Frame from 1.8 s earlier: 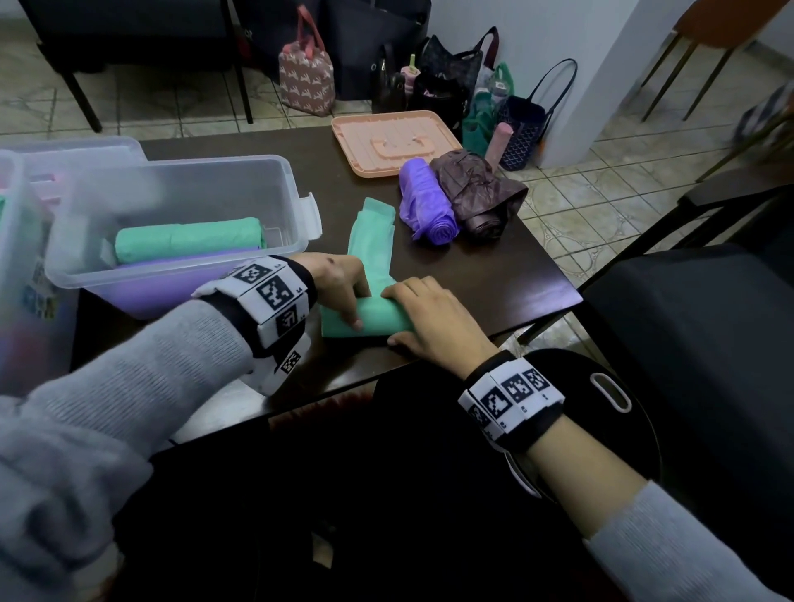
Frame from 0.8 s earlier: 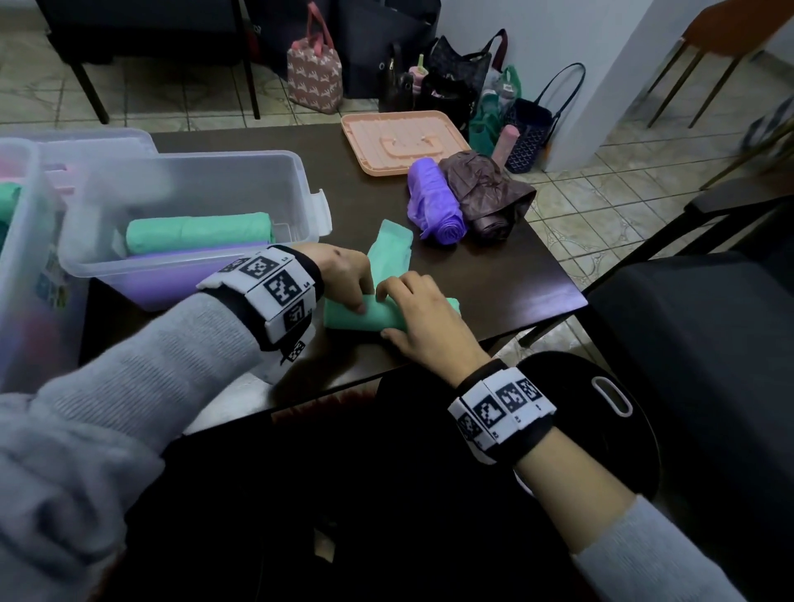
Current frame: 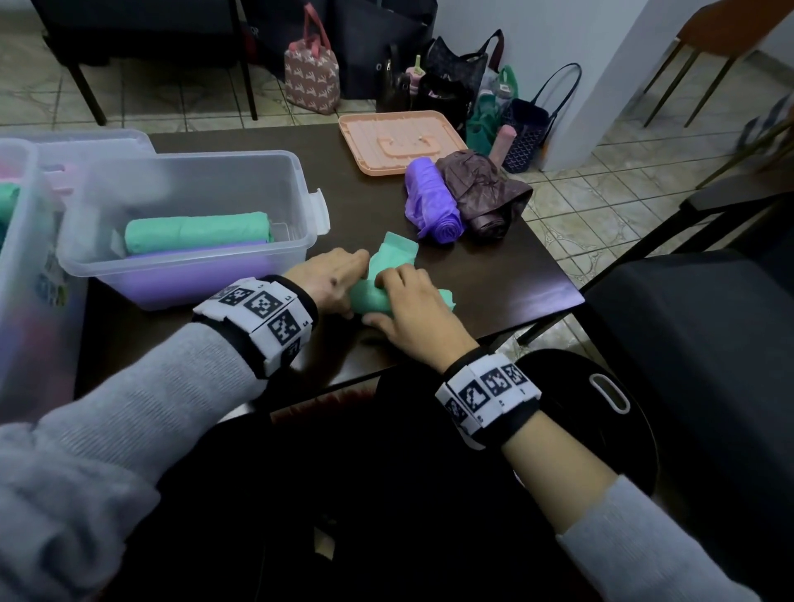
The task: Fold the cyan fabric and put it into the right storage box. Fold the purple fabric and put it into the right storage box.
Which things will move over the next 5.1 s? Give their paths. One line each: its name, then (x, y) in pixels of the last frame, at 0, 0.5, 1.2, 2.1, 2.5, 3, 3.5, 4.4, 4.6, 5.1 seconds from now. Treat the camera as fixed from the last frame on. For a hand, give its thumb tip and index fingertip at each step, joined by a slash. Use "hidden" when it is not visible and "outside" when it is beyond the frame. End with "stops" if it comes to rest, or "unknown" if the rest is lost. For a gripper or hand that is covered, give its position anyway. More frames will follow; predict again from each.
cyan fabric roll: (383, 289) (380, 303) (388, 305) (322, 303) (184, 208) (150, 273) (168, 245) stops
small clear plastic storage box: (191, 227) (191, 227) (191, 227) (191, 227) (185, 225) (168, 224) (162, 224) (164, 227) (171, 226) (187, 219)
left hand: (350, 316)/(356, 277) (357, 322)/(366, 279) (353, 311)/(376, 278) (155, 234)/(157, 264) (144, 272)/(114, 258) (140, 286)/(112, 267) (147, 277)/(96, 262) (172, 248)/(165, 273) (274, 280)/(291, 285) (395, 308)/(385, 275)
right hand: (369, 314)/(380, 283) (376, 313)/(375, 289) (369, 315)/(390, 297) (314, 331)/(326, 299) (188, 239)/(215, 218) (153, 286)/(183, 256) (210, 202)/(206, 172) (303, 199)/(297, 204) (324, 197)/(321, 201) (435, 221)/(434, 195)

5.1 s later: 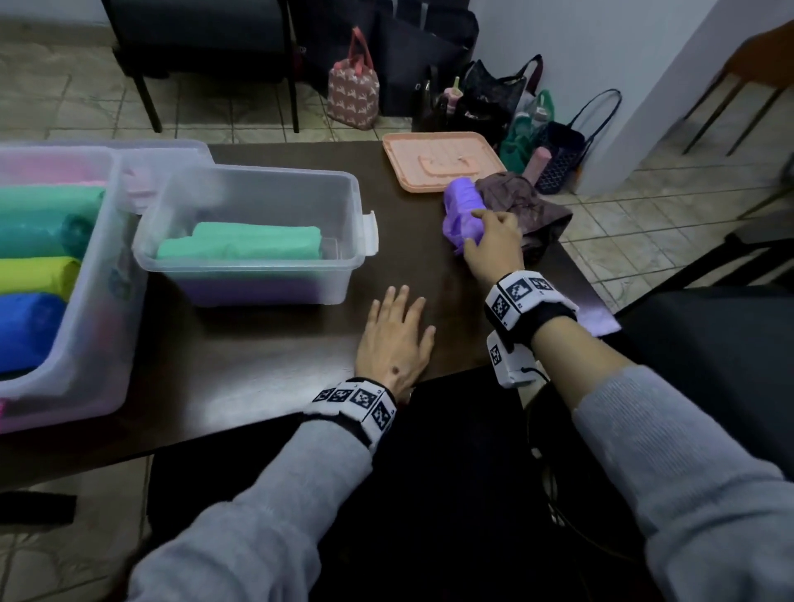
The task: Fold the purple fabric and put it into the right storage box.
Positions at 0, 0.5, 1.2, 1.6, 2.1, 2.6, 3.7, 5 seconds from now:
purple fabric roll: (463, 212) (448, 223) (425, 261) (444, 254) (451, 280) (450, 291) (455, 284) (439, 297)
left hand: (431, 322)/(421, 290) (428, 320)/(420, 292) (408, 319)/(406, 293) (398, 260)/(415, 298) (483, 226)/(485, 260) (433, 168)/(442, 164) (468, 208)/(436, 204) (456, 262)/(436, 247)
right hand: (474, 240)/(474, 215) (470, 264)/(451, 242) (426, 270)/(445, 264) (454, 287)/(465, 243) (456, 338)/(449, 287) (479, 350)/(448, 318) (459, 362)/(434, 321) (456, 361)/(431, 317)

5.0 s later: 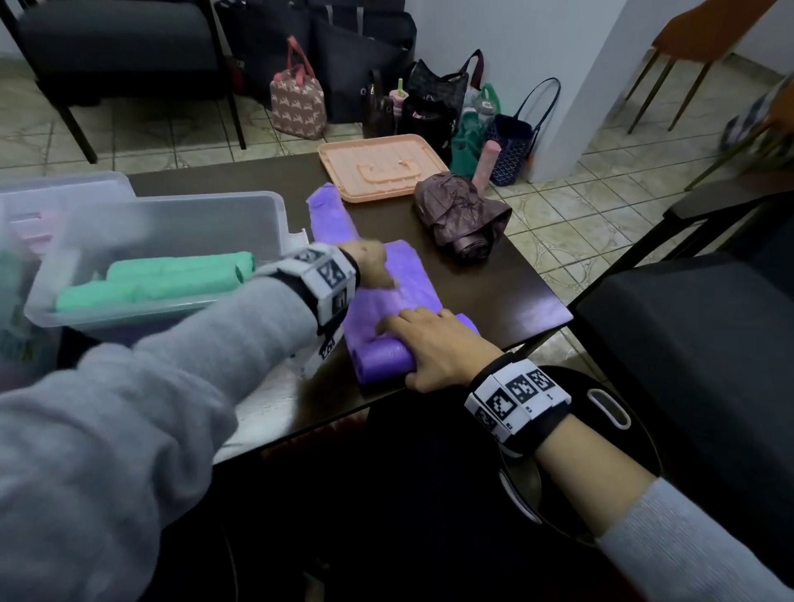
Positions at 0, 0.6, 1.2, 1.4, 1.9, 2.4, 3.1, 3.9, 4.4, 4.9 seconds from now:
purple fabric roll: (383, 310) (383, 305) (382, 307) (383, 306) (378, 317) (371, 305) (381, 308) (379, 318) (373, 302) (375, 331)
left hand: (398, 272)/(378, 258) (393, 312)/(388, 273) (391, 315)/(388, 274) (388, 313)/(386, 273) (379, 294)/(383, 294) (366, 360)/(369, 315) (368, 365)/(376, 325) (367, 323)/(372, 312) (346, 334)/(369, 313) (357, 350)/(364, 316)
right hand: (406, 375)/(378, 333) (395, 380)/(369, 348) (388, 389)/(365, 347) (381, 391)/(365, 348) (376, 365)/(375, 332) (371, 344)/(386, 319) (379, 352)/(380, 328) (387, 329)/(385, 310) (376, 325)/(382, 310) (372, 358)/(375, 328)

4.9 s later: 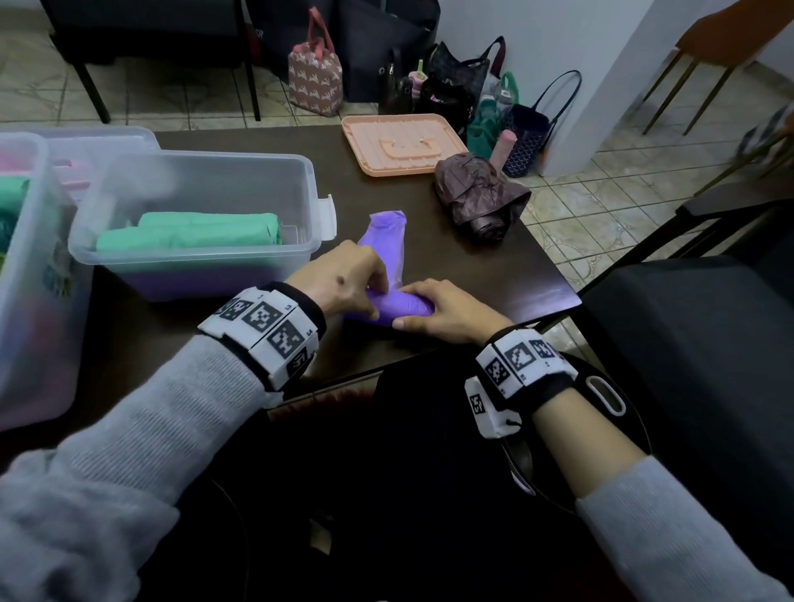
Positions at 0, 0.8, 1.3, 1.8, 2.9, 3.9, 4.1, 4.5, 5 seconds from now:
purple fabric roll: (395, 298) (391, 278) (393, 296) (390, 291) (383, 300) (206, 153) (164, 181) (157, 199) (154, 192)
left hand: (377, 314)/(385, 283) (368, 269)/(384, 257) (364, 318)/(381, 287) (365, 305)/(382, 277) (364, 311)/(385, 285) (180, 280)/(121, 258) (181, 288)/(124, 267) (186, 288)/(134, 270) (185, 284)/(136, 267)
right hand: (391, 324)/(393, 297) (396, 297)/(397, 264) (392, 306)/(397, 287) (389, 305)/(392, 282) (368, 325)/(378, 291) (183, 192)/(188, 141) (150, 216)/(155, 162) (151, 225)/(143, 175) (145, 190)/(150, 168)

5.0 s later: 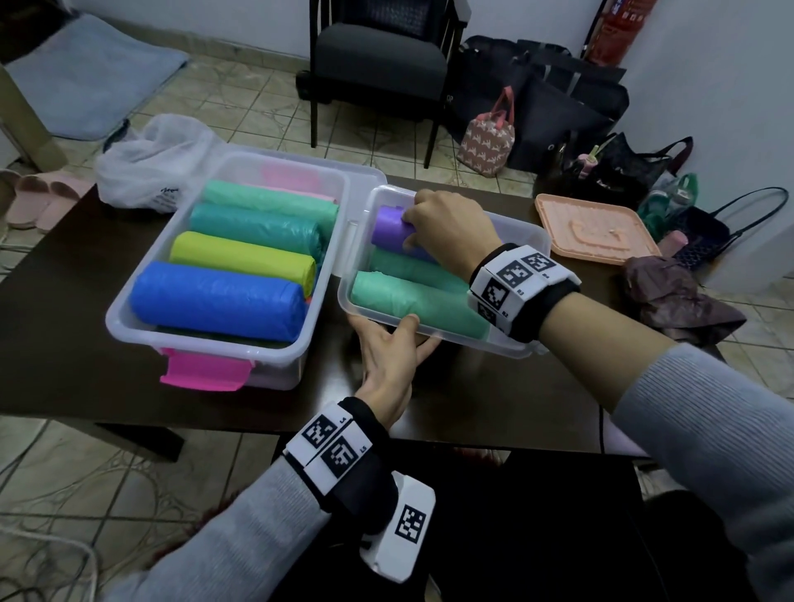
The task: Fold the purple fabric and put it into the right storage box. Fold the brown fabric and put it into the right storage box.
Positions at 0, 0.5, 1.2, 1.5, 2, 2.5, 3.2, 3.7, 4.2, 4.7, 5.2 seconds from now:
purple fabric roll: (399, 232) (431, 244) stops
brown fabric roll: (680, 300) (680, 300) (680, 300) (680, 300) (666, 292) (615, 294) (614, 316) (589, 338) (568, 381) (607, 301) (595, 341)
left hand: (411, 317)/(378, 291) (415, 307)/(375, 283) (420, 280)/(373, 285) (540, 365)/(537, 349) (588, 385)/(578, 350) (588, 384)/(577, 348) (541, 343)/(536, 315) (542, 342)/(536, 335) (553, 318)/(544, 353) (585, 262)/(612, 289) (630, 322)/(641, 325)
right hand: (407, 233)/(412, 216) (420, 224)/(416, 201) (524, 257)/(518, 252) (559, 266)/(562, 260) (666, 318)/(704, 296) (617, 330)/(645, 307) (653, 324)/(643, 328) (666, 308)/(633, 337) (594, 397)/(610, 355) (664, 334)/(664, 287) (610, 390)/(623, 349)

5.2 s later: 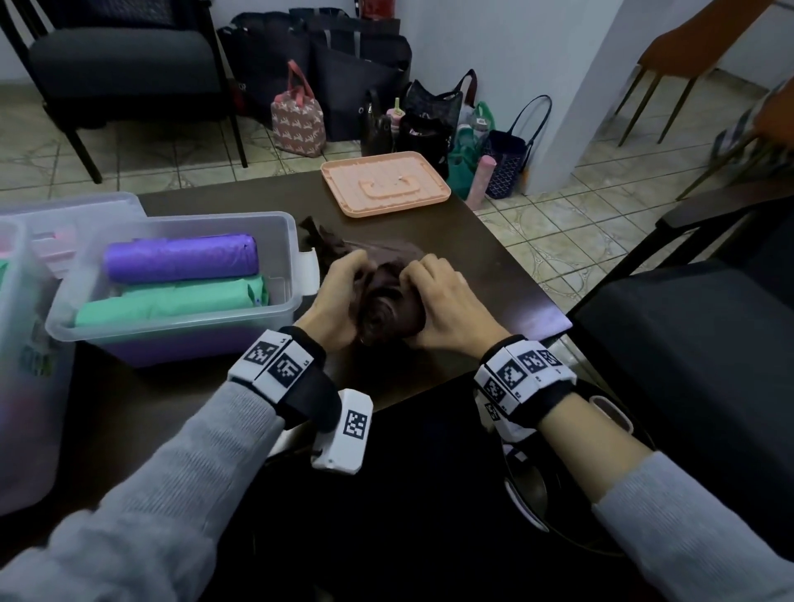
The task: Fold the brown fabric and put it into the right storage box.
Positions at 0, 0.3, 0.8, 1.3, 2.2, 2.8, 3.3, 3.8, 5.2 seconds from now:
brown fabric roll: (382, 292) (391, 287) (385, 280) (378, 258) (371, 293) (371, 296) (375, 300) (371, 302) (371, 306)
left hand: (386, 265)/(400, 263) (384, 238)/(379, 241) (384, 199)/(368, 204) (348, 84)/(343, 110) (389, 336)/(390, 287) (385, 334)/(389, 286) (384, 317)/(381, 270) (372, 367)/(380, 338) (368, 366)/(371, 343)
right hand: (405, 331)/(403, 289) (417, 353)/(401, 318) (380, 401)/(371, 357) (389, 404)/(374, 371) (388, 403)/(370, 376) (378, 421)/(373, 371) (379, 378)/(381, 341) (377, 351)/(380, 336) (401, 364)/(383, 323)

